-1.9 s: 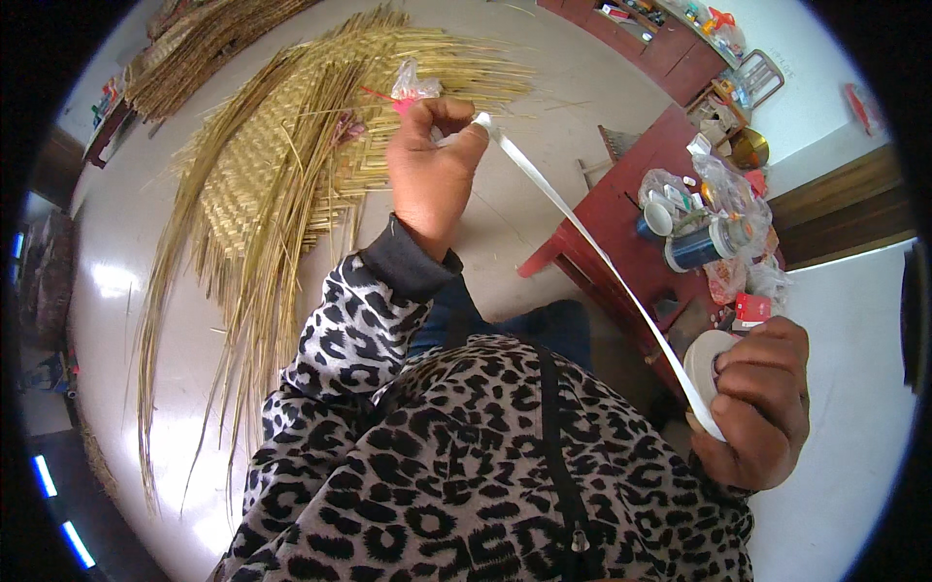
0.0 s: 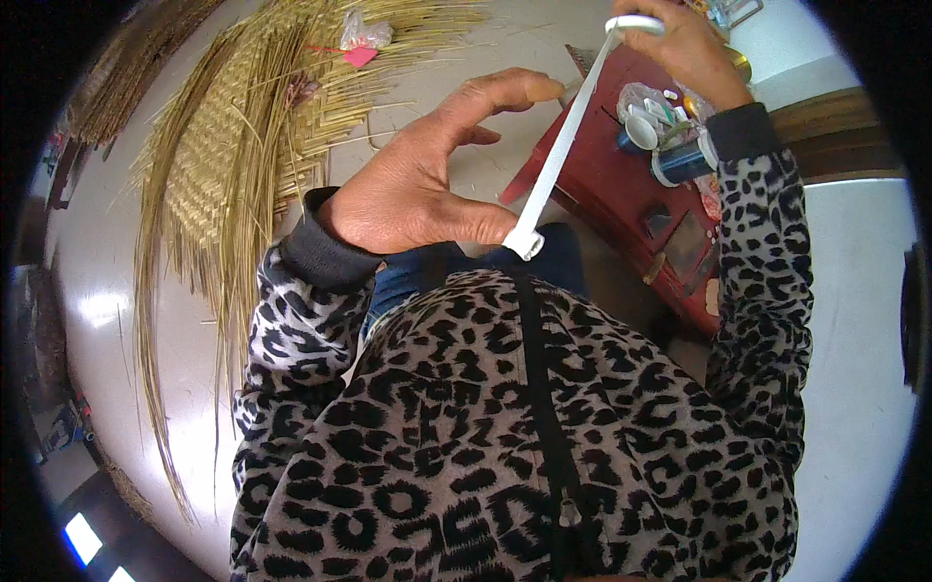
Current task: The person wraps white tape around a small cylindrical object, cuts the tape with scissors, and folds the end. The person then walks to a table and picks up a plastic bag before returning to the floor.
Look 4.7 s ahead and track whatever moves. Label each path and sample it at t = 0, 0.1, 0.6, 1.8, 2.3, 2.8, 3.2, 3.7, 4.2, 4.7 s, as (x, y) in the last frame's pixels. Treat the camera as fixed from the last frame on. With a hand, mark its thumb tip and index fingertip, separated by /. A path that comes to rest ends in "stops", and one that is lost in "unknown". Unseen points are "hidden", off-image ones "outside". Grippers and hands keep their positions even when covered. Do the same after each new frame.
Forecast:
roll of white tape: (635, 25) (628, 50) (590, 171) (541, 316) (536, 74) (565, 98) (573, 195) (548, 252) (508, 287) (504, 198)
left hand: (524, 241)/(551, 94) (526, 215)/(540, 47) (371, 63)/(382, 14) (414, 106)/(373, 63) (453, 168)/(448, 103) (504, 228)/(494, 96) (393, 120)/(530, 31) (326, 37)/(508, 4) (448, 15)/outside outside
right hand: (627, 32)/(629, 20) (614, 62)/(611, 43) (581, 185)/(578, 168) (552, 359)/(522, 306) (564, 16)/(526, 25) (586, 63)/(553, 75) (556, 145)/(532, 171) (579, 185)/(505, 230) (545, 326)/(493, 284) (500, 195)/(457, 179)

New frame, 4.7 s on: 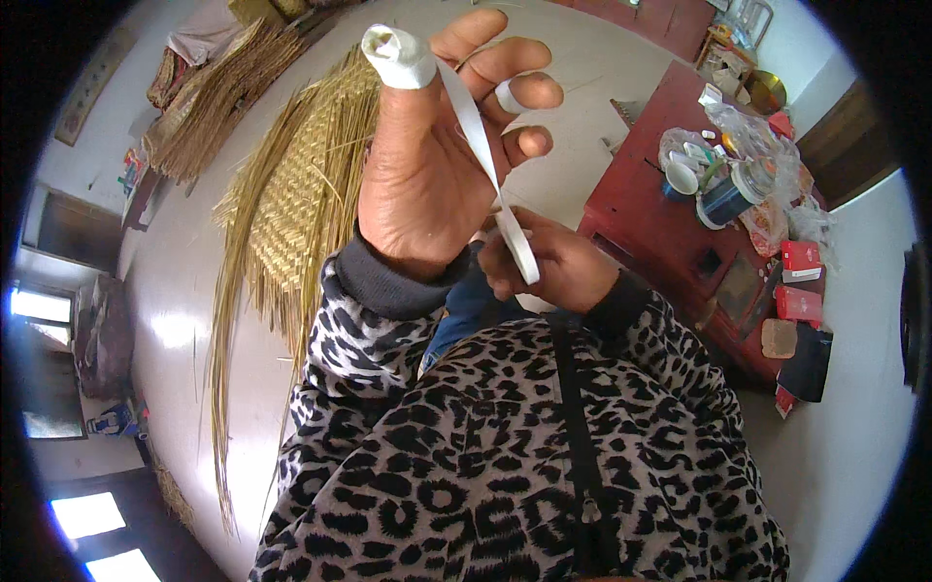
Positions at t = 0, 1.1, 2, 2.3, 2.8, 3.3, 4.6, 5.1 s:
roll of white tape: (518, 244) (515, 212) (587, 232) (586, 274) (616, 303) (667, 286) (592, 77) (552, 69)
left hand: (366, 72)/(482, 21) (377, 6)/outside (399, 67)/(440, 59) (414, 82)/(450, 73) (441, 103)/(453, 95) (468, 133)/(470, 125) (497, 201)/(491, 173) (511, 222)/(496, 162)
right hand: (511, 242)/(481, 231) (478, 246)/(537, 163) (598, 229)/(579, 198) (585, 260)/(568, 243) (599, 303)/(582, 281) (634, 278)/(616, 254) (573, 72)/(527, 100) (540, 80)/(527, 100)

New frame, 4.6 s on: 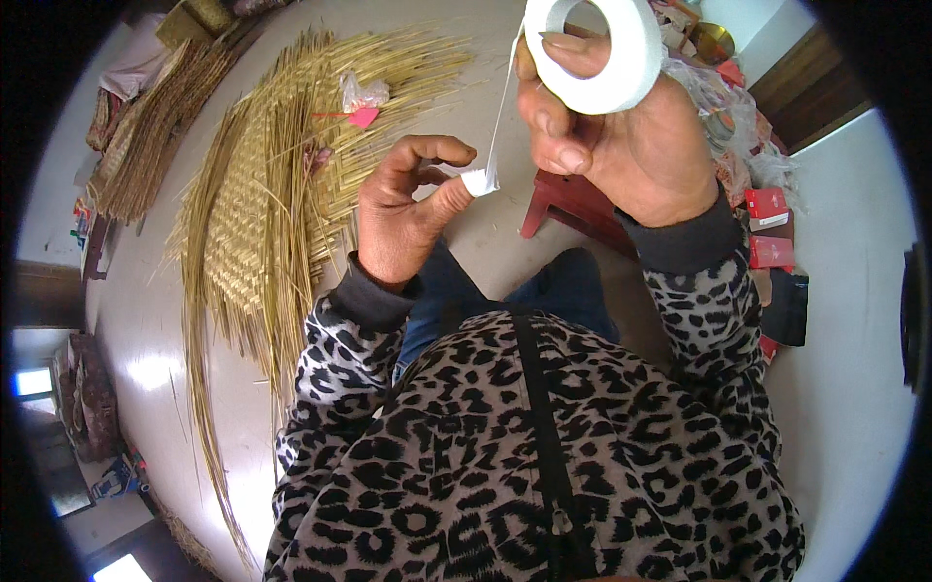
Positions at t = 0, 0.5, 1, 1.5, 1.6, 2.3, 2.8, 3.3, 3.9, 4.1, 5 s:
roll of white tape: (591, 44) (529, 39) (481, 144) (511, 174) (521, 182) (562, 178) (568, 187) (535, 195) (514, 151) (508, 125) (482, 187)
left hand: (475, 186)/(463, 157) (495, 207)/(471, 143) (472, 184)/(474, 133) (404, 127)/(441, 90) (405, 124)/(442, 89) (394, 121)/(423, 100) (388, 123)/(396, 119) (397, 128)/(387, 124) (457, 177)/(440, 135) (484, 213)/(463, 136) (395, 147)/(412, 140)
right hand: (570, 39)/(518, 70) (517, 50)/(501, 73) (483, 137)/(465, 179) (519, 166)/(481, 146) (525, 184)/(498, 175) (573, 169)/(549, 141) (577, 178)/(552, 146) (545, 196)/(528, 146) (513, 135)/(489, 103) (502, 100)/(472, 93) (505, 172)/(468, 174)

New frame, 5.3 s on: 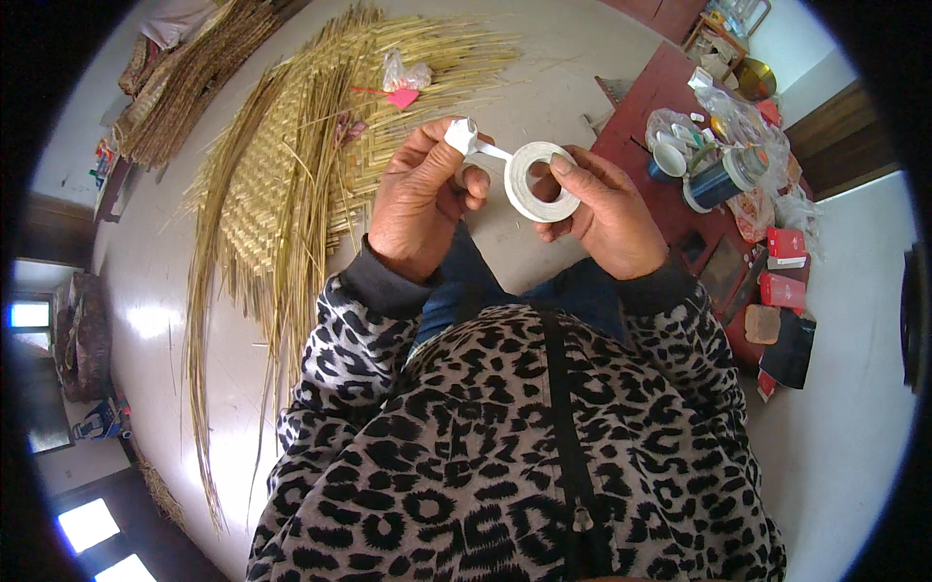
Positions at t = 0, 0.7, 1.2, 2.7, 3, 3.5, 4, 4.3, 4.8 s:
roll of white tape: (543, 182) (534, 193) (517, 202) (519, 324) (521, 323) (445, 271) (373, 248) (361, 261) (343, 287)
scissors with dark blue handles: hidden hidden hidden hidden hidden hidden hidden (657, 409) (508, 258)
left hand: (448, 135)/(465, 127) (456, 136)/(456, 135) (474, 152)/(461, 139) (575, 240)/(590, 245) (568, 241)/(585, 236) (463, 180)/(504, 183) (387, 160)/(450, 165) (359, 165)/(444, 171) (290, 235)/(367, 156)
right hand: (564, 160)/(528, 168) (560, 183)/(526, 166) (548, 190)/(510, 178) (545, 460)/(551, 454) (523, 359)/(532, 350) (556, 432)/(569, 426) (582, 503)/(597, 502) (632, 429)/(654, 414) (439, 321)/(472, 298)

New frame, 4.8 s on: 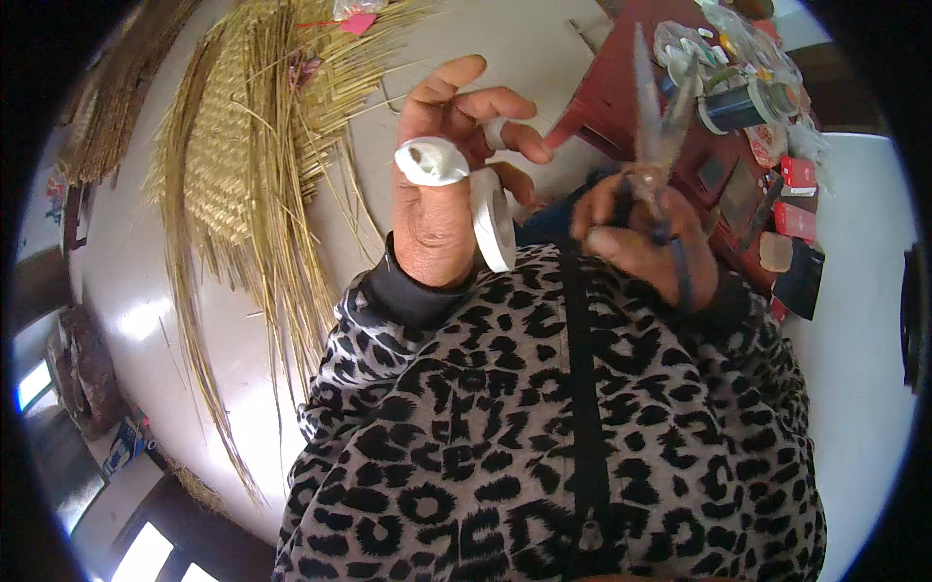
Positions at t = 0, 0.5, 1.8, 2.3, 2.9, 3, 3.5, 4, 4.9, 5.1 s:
roll of white tape: (494, 220) (558, 204) (608, 155) (626, 120) (598, 67) (587, 63) (574, 77) (550, 112) (491, 66) (505, 74)
scissors with dark blue handles: (651, 182) (625, 219) (624, 242) (629, 216) (600, 178) (589, 165) (581, 144) (591, 113) (620, 213) (608, 218)
left hand: (439, 160)/(477, 65) (557, 154)/(561, 66) (569, 266)/(590, 90) (561, 245)/(588, 135) (560, 212)/(583, 144) (564, 220)/(595, 134) (550, 220)/(565, 80) (487, 166)/(522, 90) (488, 169)/(494, 73) (515, 198)/(517, 93)
right hand: (590, 246)/(607, 220) (564, 260)/(580, 203) (610, 227)/(620, 172) (620, 185)/(633, 152) (604, 138)/(606, 98) (603, 138)/(593, 90) (579, 139)/(582, 95) (556, 155)/(565, 115) (649, 258)/(629, 254) (638, 262)/(624, 256)

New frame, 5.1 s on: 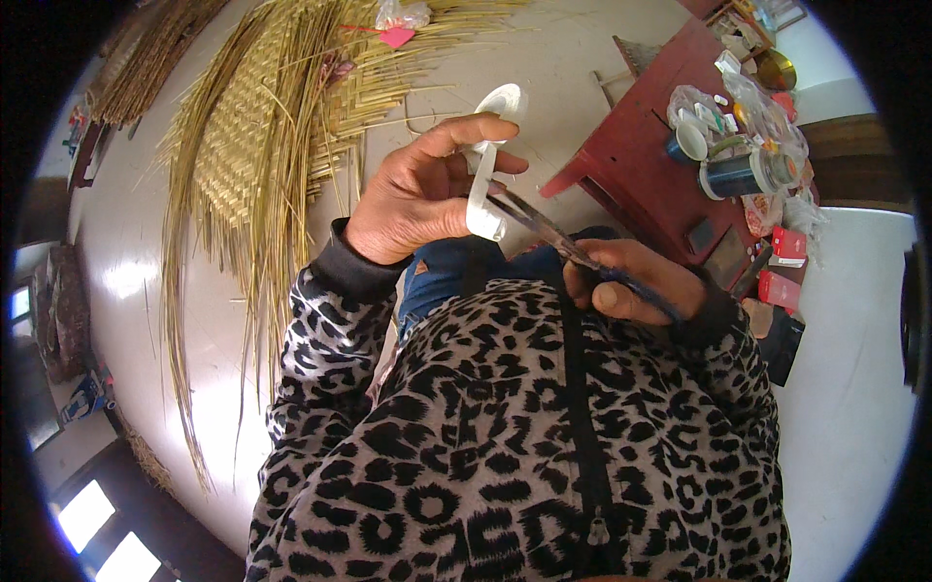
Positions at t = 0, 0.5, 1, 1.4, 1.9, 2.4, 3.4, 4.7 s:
roll of white tape: (499, 113) (508, 147) (514, 163) (513, 173) (520, 185) (499, 176) (629, 118) (554, 140)
scissors with dark blue handles: (574, 253) (567, 268) (561, 279) (559, 285) (551, 285) (579, 236) (654, 182) (675, 191)
left hand: (488, 223)/(510, 131) (492, 257)/(525, 169) (489, 279)/(529, 182) (486, 288)/(526, 195) (495, 297)/(535, 208) (473, 287)/(513, 185) (577, 90)/(604, 109) (421, 203)/(527, 120)
right hand: (592, 295)/(587, 291) (595, 314)/(590, 302) (579, 316)/(566, 314) (575, 328)/(566, 319) (574, 334)/(583, 328) (580, 269)/(562, 289) (653, 194)/(667, 189) (576, 127)/(566, 144)

